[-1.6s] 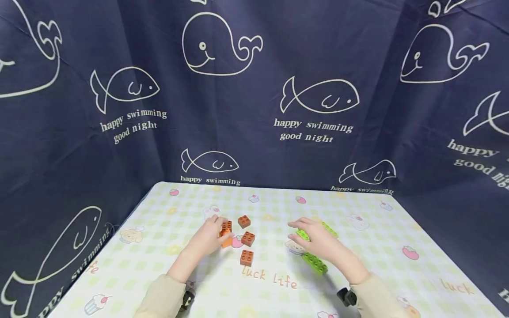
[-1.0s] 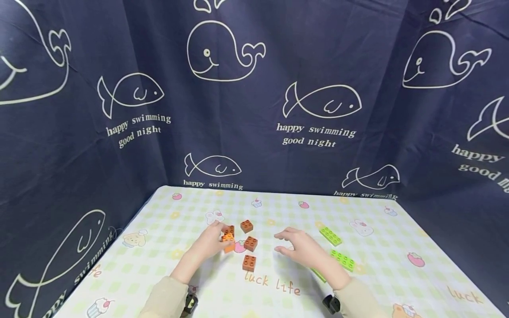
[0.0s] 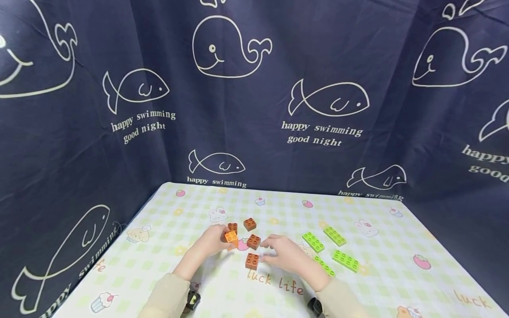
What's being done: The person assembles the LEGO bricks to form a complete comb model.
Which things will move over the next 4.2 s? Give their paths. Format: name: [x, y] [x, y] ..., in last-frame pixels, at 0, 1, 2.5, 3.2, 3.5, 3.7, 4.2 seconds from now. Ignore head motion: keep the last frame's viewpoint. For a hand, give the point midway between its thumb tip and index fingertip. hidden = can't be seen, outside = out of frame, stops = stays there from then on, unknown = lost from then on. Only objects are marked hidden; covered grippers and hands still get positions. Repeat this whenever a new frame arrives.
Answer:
orange square brick: [231, 239] [231, 239] [242, 245] [259, 248] [264, 249] [268, 251] [275, 253]
brown square brick: [252, 261] [253, 259] [275, 254] [288, 252] [292, 251] [295, 249] [300, 249]
left hand: [236, 243] [235, 243] [247, 249] [263, 251] [269, 252] [272, 253] [281, 255]
right hand: [264, 254] [255, 263] [278, 255] [291, 255] [296, 252] [298, 250] [303, 251]

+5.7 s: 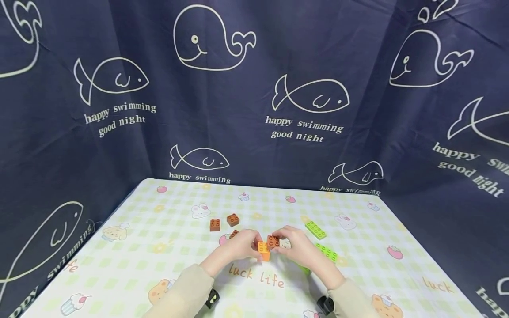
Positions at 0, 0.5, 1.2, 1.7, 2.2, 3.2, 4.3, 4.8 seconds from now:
right hand: [277, 244] [270, 245] [268, 245] [268, 247] [267, 247] [274, 245] [293, 245] [298, 249]

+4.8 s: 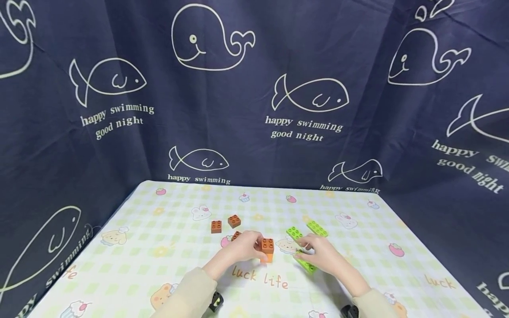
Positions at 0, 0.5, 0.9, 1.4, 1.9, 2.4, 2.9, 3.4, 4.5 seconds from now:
lime green flat rectangular brick: [305, 262] [305, 262] [306, 262] [305, 259] [304, 258] [304, 257] [304, 253] [300, 247] [294, 238]
right hand: [300, 250] [306, 253] [307, 256] [306, 263] [305, 261] [305, 261] [306, 255] [304, 247] [298, 239]

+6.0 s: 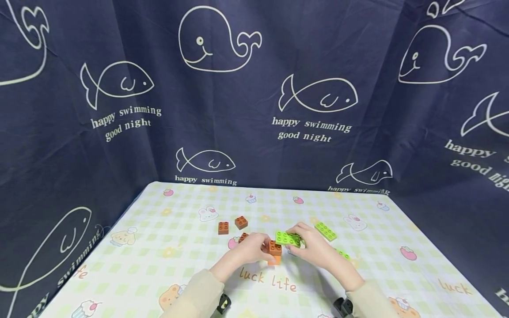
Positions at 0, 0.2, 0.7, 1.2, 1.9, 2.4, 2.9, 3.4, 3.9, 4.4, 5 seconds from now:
left hand: [278, 257] [278, 258] [278, 258] [278, 258] [278, 257] [278, 257] [278, 257] [278, 257] [278, 257] [279, 258] [268, 244]
right hand: [291, 240] [289, 241] [286, 242] [284, 244] [284, 245] stops

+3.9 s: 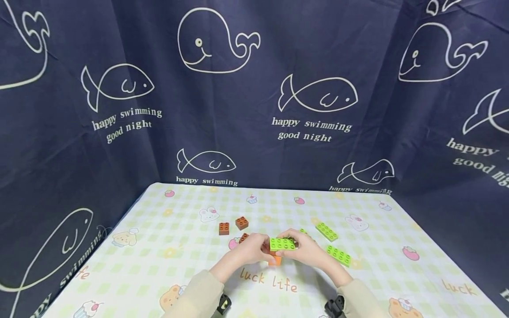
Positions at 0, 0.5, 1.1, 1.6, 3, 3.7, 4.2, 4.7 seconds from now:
brown square brick: [243, 238] [243, 238] [243, 238] [243, 238] [246, 239] [248, 237] [251, 235] [255, 233]
left hand: [279, 257] [279, 258] [268, 244] [261, 239] [253, 243] [253, 239] [255, 237] [258, 235]

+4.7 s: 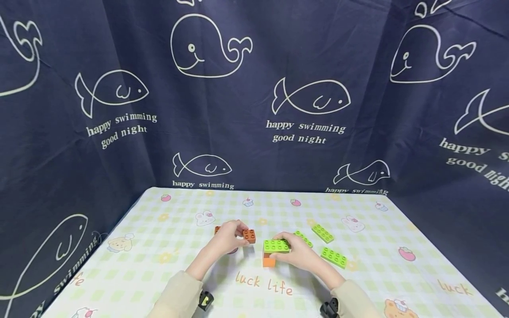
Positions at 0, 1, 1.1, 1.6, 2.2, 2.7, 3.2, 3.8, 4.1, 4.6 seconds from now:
brown square brick: [250, 236] [259, 234] [260, 234] [267, 237] [268, 239] stops
left hand: [254, 238] [263, 234] [265, 235] [270, 238] [272, 241] stops

